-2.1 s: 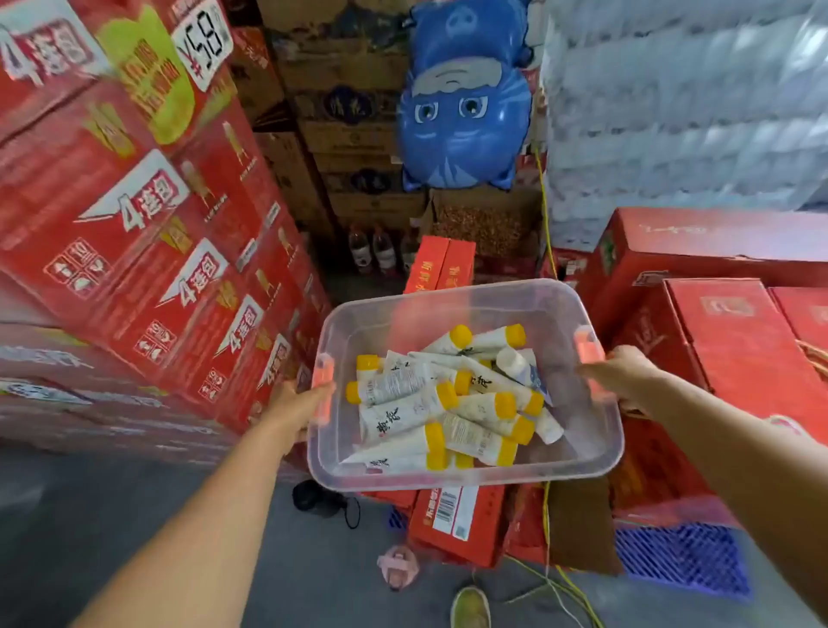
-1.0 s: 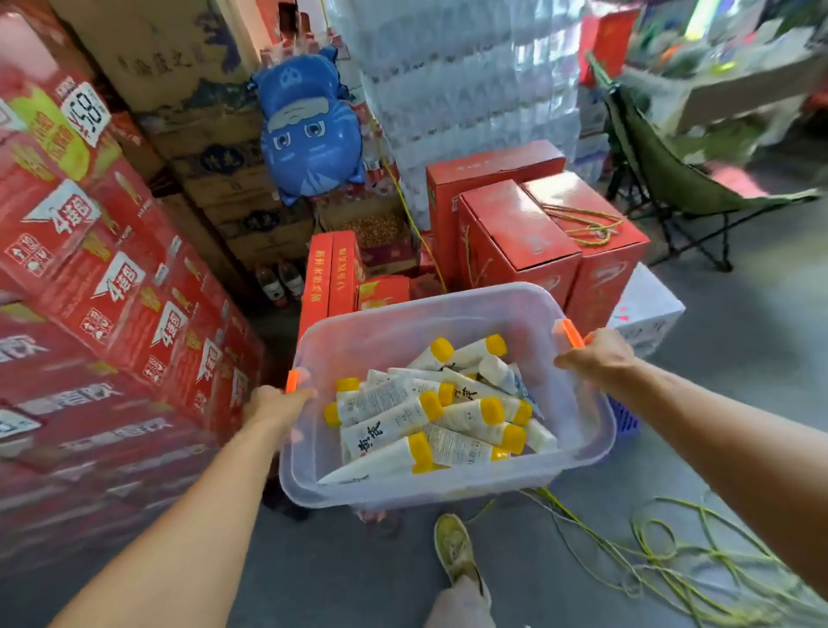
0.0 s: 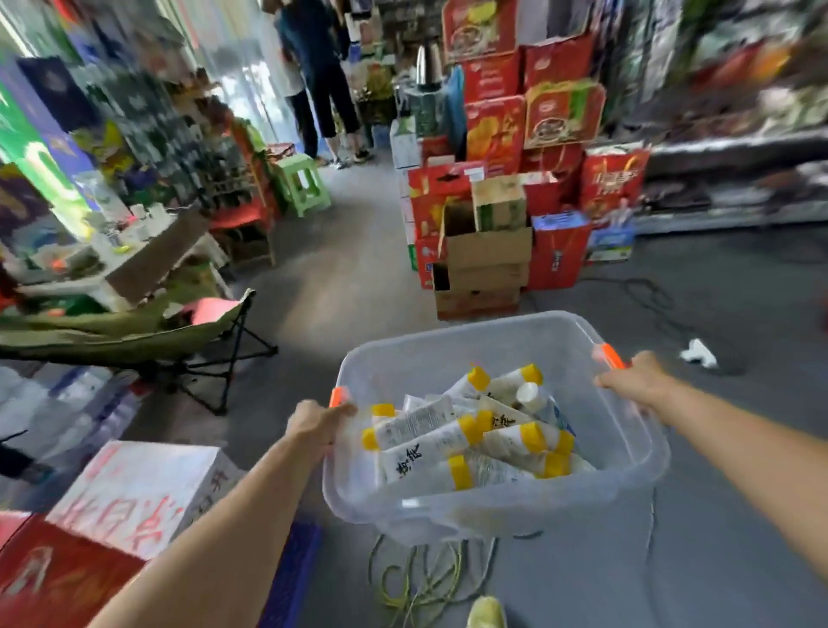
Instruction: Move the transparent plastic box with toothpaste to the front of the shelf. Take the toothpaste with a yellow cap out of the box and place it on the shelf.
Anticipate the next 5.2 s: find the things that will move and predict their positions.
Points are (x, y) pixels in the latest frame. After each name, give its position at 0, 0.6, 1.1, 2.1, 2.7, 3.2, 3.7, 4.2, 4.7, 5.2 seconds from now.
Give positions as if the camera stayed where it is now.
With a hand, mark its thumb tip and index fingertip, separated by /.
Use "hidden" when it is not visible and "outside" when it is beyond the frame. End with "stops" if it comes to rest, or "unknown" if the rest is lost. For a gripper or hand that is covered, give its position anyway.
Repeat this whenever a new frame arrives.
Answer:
transparent plastic box with orange latches: (489, 427) (677, 288) (780, 208) (822, 122) outside outside outside outside stops
white toothpaste tube with yellow cap: (431, 448) (431, 448) (431, 448) (431, 448) (431, 448) (431, 448) (431, 448) (431, 448) (431, 448) outside
white toothpaste tube with yellow cap: (424, 480) (424, 480) (424, 480) (424, 480) (424, 480) (424, 480) (424, 480) (424, 480) (816, 152) outside
left hand: (354, 406)/(340, 424) (579, 251)/(563, 259) (684, 177)/(658, 187) (762, 99)/(739, 110) outside/(808, 104) (806, 122)/(803, 120) (803, 131)/(798, 137) outside/(825, 130) (826, 147)/(816, 157) outside
right hand: (598, 381)/(623, 377) (800, 281)/(824, 288) outside outside outside outside outside outside outside outside

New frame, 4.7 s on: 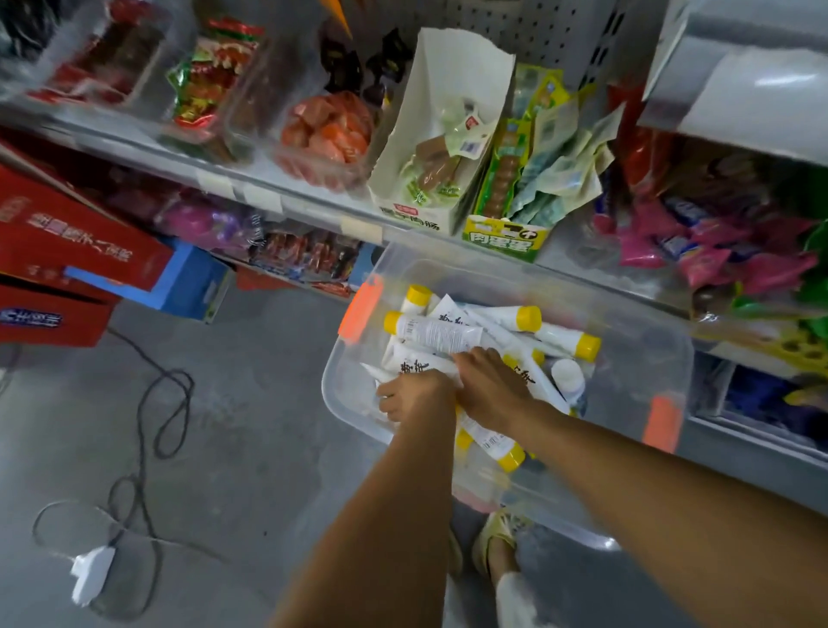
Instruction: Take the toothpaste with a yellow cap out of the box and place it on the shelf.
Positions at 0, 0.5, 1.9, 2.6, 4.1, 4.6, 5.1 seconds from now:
white toothpaste tube with yellow cap: (427, 365) (473, 336) hidden hidden hidden hidden hidden
white toothpaste tube with yellow cap: (388, 382) (427, 360) hidden hidden hidden hidden hidden
left hand: (422, 378)/(392, 388) (431, 359)/(431, 342) unknown
right hand: (463, 380)/(461, 364) (475, 372)/(482, 355) unknown

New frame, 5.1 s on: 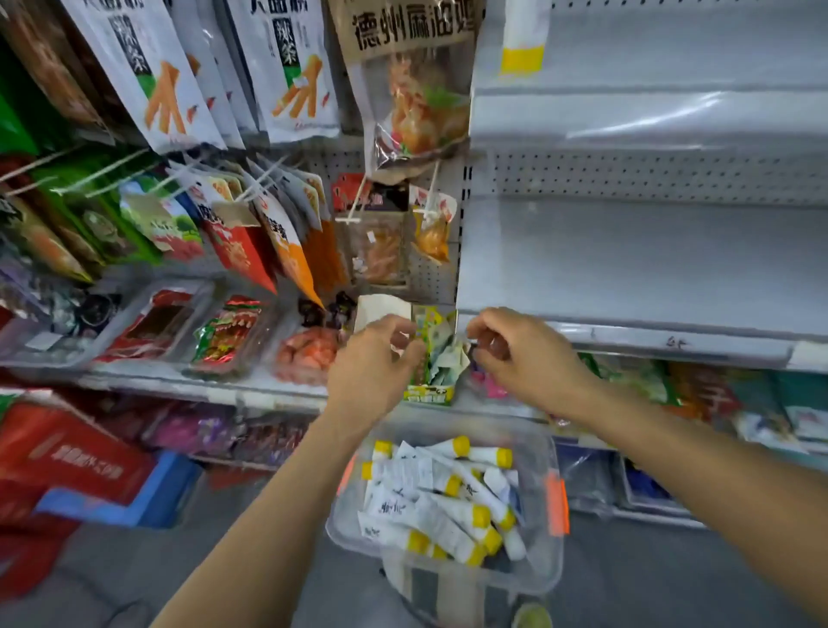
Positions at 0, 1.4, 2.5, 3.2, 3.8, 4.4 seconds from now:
white toothpaste tube with yellow cap: hidden (468, 465) (500, 247) outside outside outside
white toothpaste tube with yellow cap: hidden (399, 444) (407, 225) outside outside (507, 4)
left hand: (421, 341)/(417, 331) (419, 454)/(398, 447) (458, 205)/(429, 182) outside outside outside
right hand: (476, 349)/(469, 335) (471, 492)/(483, 482) (491, 297)/(501, 281) outside outside outside

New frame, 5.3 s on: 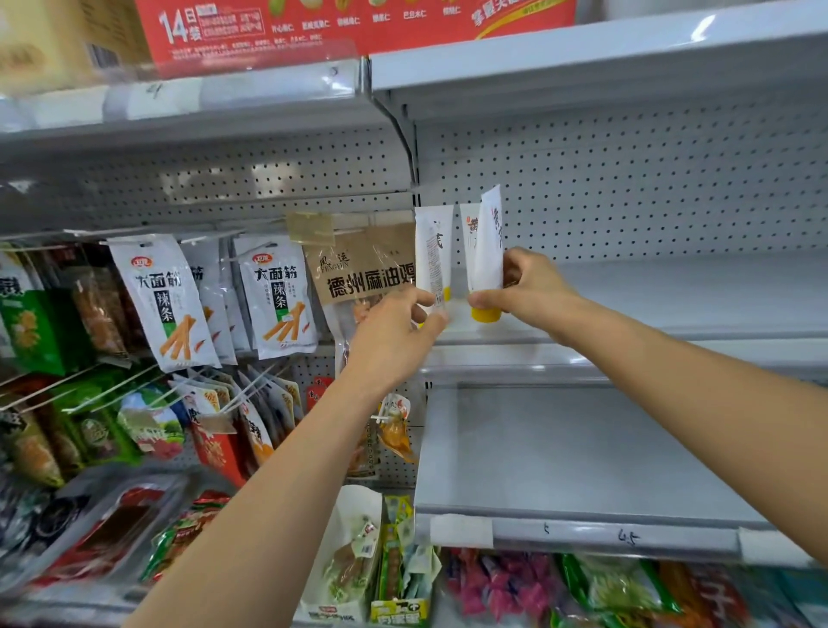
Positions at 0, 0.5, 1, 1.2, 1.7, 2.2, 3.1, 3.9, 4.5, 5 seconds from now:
white toothpaste tube with yellow cap: (488, 254) (477, 267) stops
white toothpaste tube with yellow cap: hidden hidden hidden hidden outside outside outside (393, 486) (542, 263) (541, 260)
white toothpaste tube with yellow cap: hidden hidden hidden hidden outside outside outside (340, 529) (407, 389) (463, 343)
left hand: (444, 309)/(437, 296) (433, 318)/(425, 304) (422, 352)/(419, 334) (419, 415)/(417, 396) outside/(390, 623) outside outside (345, 436)/(344, 445) (406, 310)/(416, 319) (450, 274)/(453, 282)
right hand: (467, 302)/(484, 273) (459, 312)/(471, 288) (490, 324)/(484, 300) (469, 410)/(458, 395) outside/(433, 620) outside outside (400, 516)/(395, 489) (523, 301)/(535, 272) (524, 295)/(537, 265)

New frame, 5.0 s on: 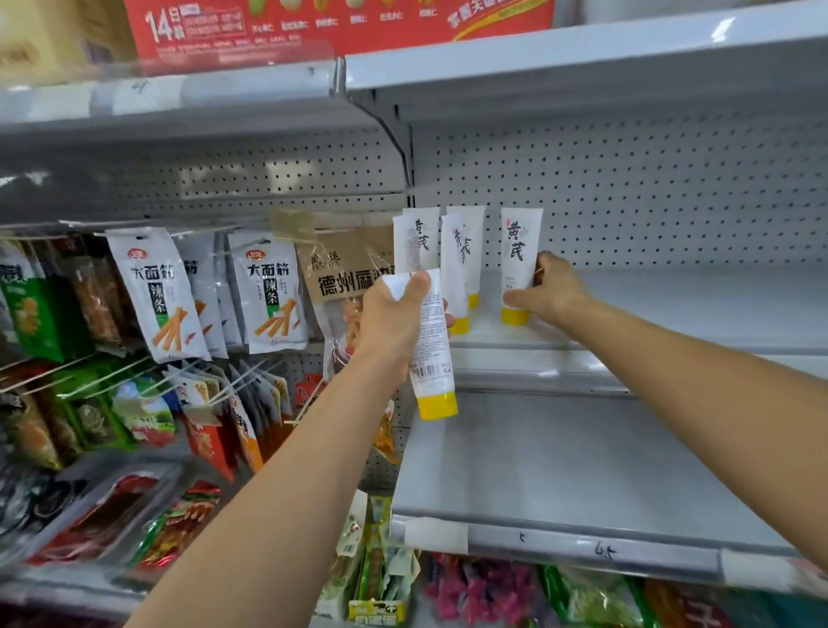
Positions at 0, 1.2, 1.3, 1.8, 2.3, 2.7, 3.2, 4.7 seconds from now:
white toothpaste tube with yellow cap: (519, 264) (512, 210) stops
white toothpaste tube with yellow cap: (427, 344) (438, 343) (439, 343) (503, 259) (516, 272) stops
left hand: (422, 275)/(428, 284) (428, 271)/(437, 276) (432, 267)/(441, 275) (463, 307)/(460, 311) (463, 319)/(458, 311) (475, 326)/(472, 305) (463, 331)/(463, 309) outside
right hand: (503, 299)/(520, 270) (444, 387)/(435, 382) (442, 392)/(431, 379) (489, 311)/(493, 288) (496, 319)/(508, 290) (498, 317)/(505, 290) (523, 315)/(543, 283) outside

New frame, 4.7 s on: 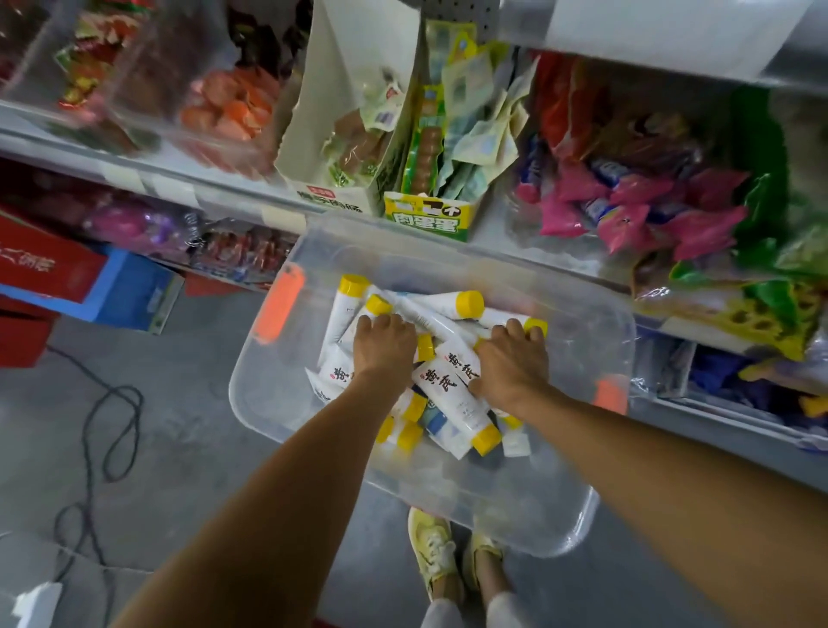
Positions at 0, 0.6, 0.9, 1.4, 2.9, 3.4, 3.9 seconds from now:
white toothpaste tube with yellow cap: (476, 375) (618, 324) hidden hidden hidden hidden hidden
white toothpaste tube with yellow cap: (365, 330) (427, 303) (483, 219) hidden hidden hidden hidden
left hand: (401, 351)/(403, 324) (419, 267)/(380, 283) (448, 169)/(519, 266) unknown
right hand: (470, 372)/(481, 351) (545, 290)/(568, 276) unknown

